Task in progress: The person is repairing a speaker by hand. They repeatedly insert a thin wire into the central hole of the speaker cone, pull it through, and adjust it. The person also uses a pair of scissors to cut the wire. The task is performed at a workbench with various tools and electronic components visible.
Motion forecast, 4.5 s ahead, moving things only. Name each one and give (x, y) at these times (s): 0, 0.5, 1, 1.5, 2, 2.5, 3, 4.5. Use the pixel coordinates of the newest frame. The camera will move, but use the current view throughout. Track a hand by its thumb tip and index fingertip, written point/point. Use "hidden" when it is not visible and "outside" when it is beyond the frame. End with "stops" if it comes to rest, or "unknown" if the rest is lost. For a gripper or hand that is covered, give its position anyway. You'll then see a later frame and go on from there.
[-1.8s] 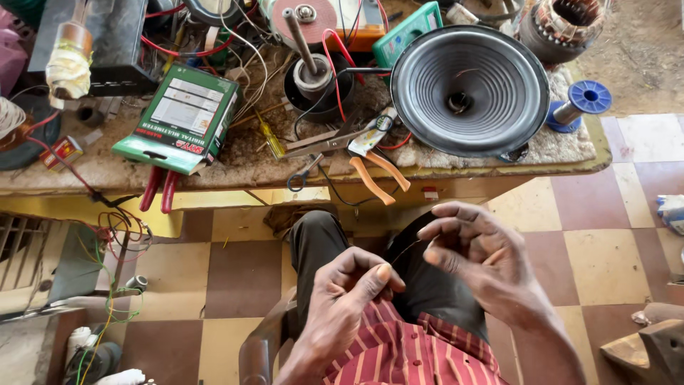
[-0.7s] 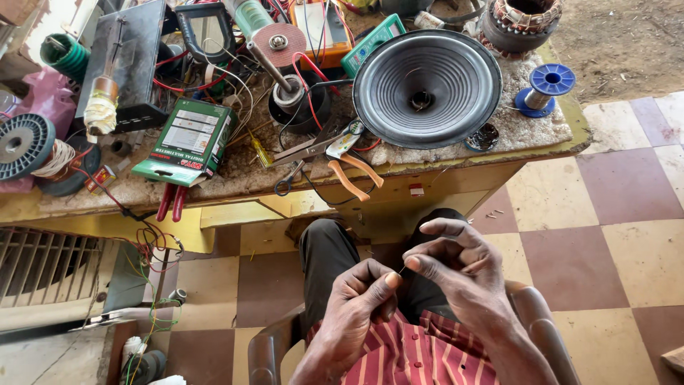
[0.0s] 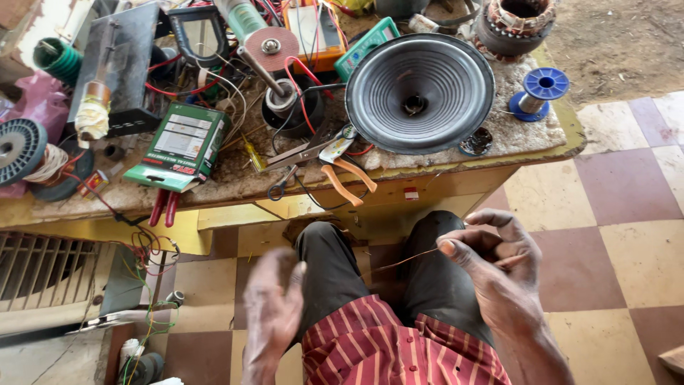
black round speaker: (419, 94) (419, 94) (419, 94) (419, 94) (421, 101) (422, 106) (424, 104) (426, 112)
thin copper wire: (409, 258) (414, 254) (416, 224) (367, 138) (434, 54) (429, 65) (430, 42) hidden
left hand: (308, 264)/(301, 257) (416, 264)/(417, 247) (388, 241)/(388, 239) (354, 148)/(360, 128) (426, 53)/(426, 40) (417, 67)/(412, 61) (410, 43)/(420, 36) (430, 45)/(422, 45)
right hand: (450, 243)/(471, 219) (427, 251)/(441, 230) (464, 210)/(490, 200) (460, 112)/(455, 102) (483, 71)/(466, 70) (481, 76)/(470, 73) (495, 75)/(496, 69) (471, 128)/(482, 112)

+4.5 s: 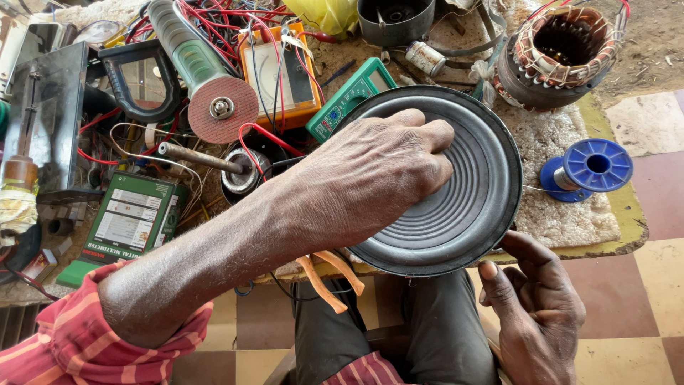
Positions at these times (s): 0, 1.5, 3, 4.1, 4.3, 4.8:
left hand: (421, 188)/(410, 183) (409, 188)/(412, 196) (414, 192)/(425, 194) (415, 204)/(429, 207) (420, 204)/(431, 204) (436, 222)/(428, 215)
right hand: (487, 268)/(504, 237) (462, 270)/(466, 237) (457, 272)/(466, 239) (456, 277)/(466, 241) (450, 278)/(462, 244) (482, 331)/(498, 281)

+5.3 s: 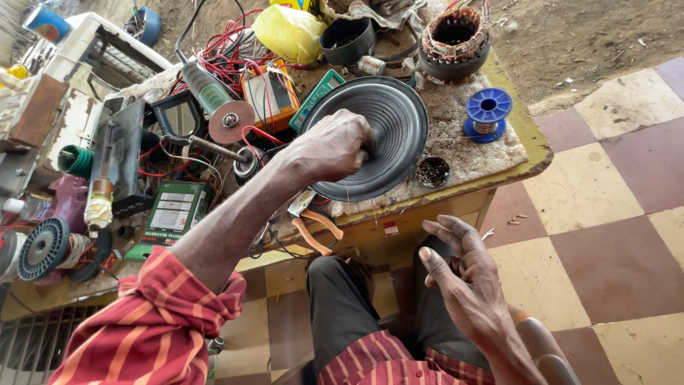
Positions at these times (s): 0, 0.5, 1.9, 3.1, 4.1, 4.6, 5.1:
black round speaker: (363, 139) (363, 139) (360, 140) (367, 107) outside outside outside
thin copper wire: (348, 192) (391, 290) (268, 246) hidden hidden outside outside
left hand: (356, 152)/(366, 150) (372, 285)/(376, 281) (251, 276)/(253, 255) (238, 162)/(249, 164) outside outside outside
right hand: (428, 250)/(443, 220) (408, 328)/(417, 272) (345, 218)/(418, 135) (412, 159)/(405, 114) outside (507, 383)/(487, 353) (487, 370)/(470, 341)

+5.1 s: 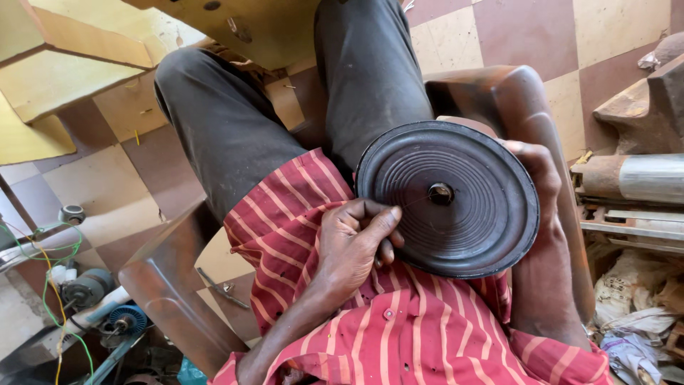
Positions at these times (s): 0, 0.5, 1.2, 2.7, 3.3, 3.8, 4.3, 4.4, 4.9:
black round speaker: (446, 199) (423, 195) (417, 196) (423, 197) (424, 199) (424, 200) (436, 199) (444, 200) (470, 195)
thin copper wire: (415, 203) (402, 196) (402, 196) (414, 195) (417, 194) (421, 190) (456, 187) (462, 186) (494, 184)
left hand: (393, 211)/(397, 222) (389, 203)/(390, 216) (387, 202)/(390, 217) (404, 202)/(405, 211) (408, 197)/(408, 208) (421, 201)/(421, 205) (429, 195)/(437, 185) (428, 201)/(440, 184) (452, 190)/(453, 184)
right hand: (557, 140)/(494, 101) (532, 147)/(470, 106) (520, 155)/(455, 108) (492, 159)/(445, 106) (491, 162)/(456, 101) (494, 163)/(457, 98) (508, 161)/(464, 96) (526, 163)/(475, 99) (610, 114)/(501, 94)

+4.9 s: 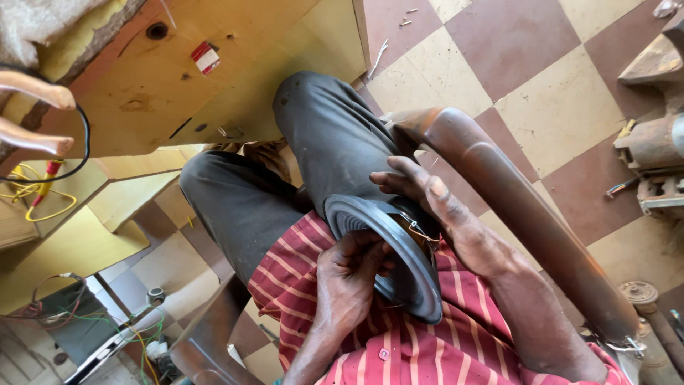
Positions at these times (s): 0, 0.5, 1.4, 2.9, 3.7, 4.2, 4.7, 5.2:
black round speaker: (385, 255) (388, 249) (378, 251) (338, 291) outside outside stops
left hand: (384, 247)/(386, 239) (387, 236)/(377, 232) (363, 248)/(364, 244) (130, 279)/(168, 286) unknown
right hand: (439, 184)/(390, 164) (413, 204)/(399, 193) (412, 172)/(401, 180) (359, 213)/(320, 187) outside unknown

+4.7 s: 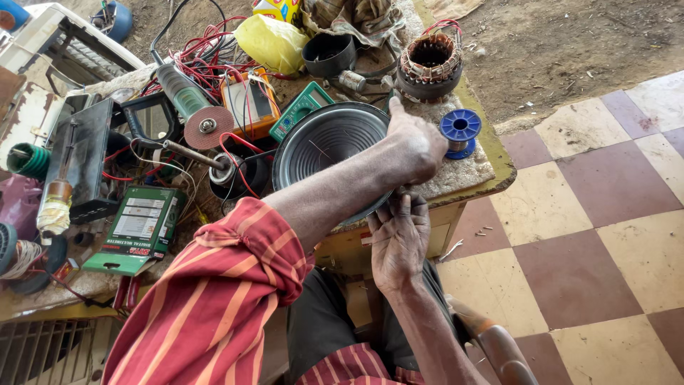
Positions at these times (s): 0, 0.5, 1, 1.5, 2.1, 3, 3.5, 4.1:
left hand: (416, 174)/(413, 158) (404, 186)/(414, 151) (407, 170)/(402, 138) (437, 114)/(435, 131) (341, 251)/(337, 242) (348, 240)/(345, 231) (357, 245)/(353, 235) (364, 245)/(361, 241)
right hand: (409, 197)/(404, 193) (404, 196)/(401, 193) (405, 198)/(402, 194) (403, 208)/(402, 205) (380, 218)/(379, 209) (370, 225)/(364, 216) (370, 230)/(375, 215) (375, 238)/(391, 222)

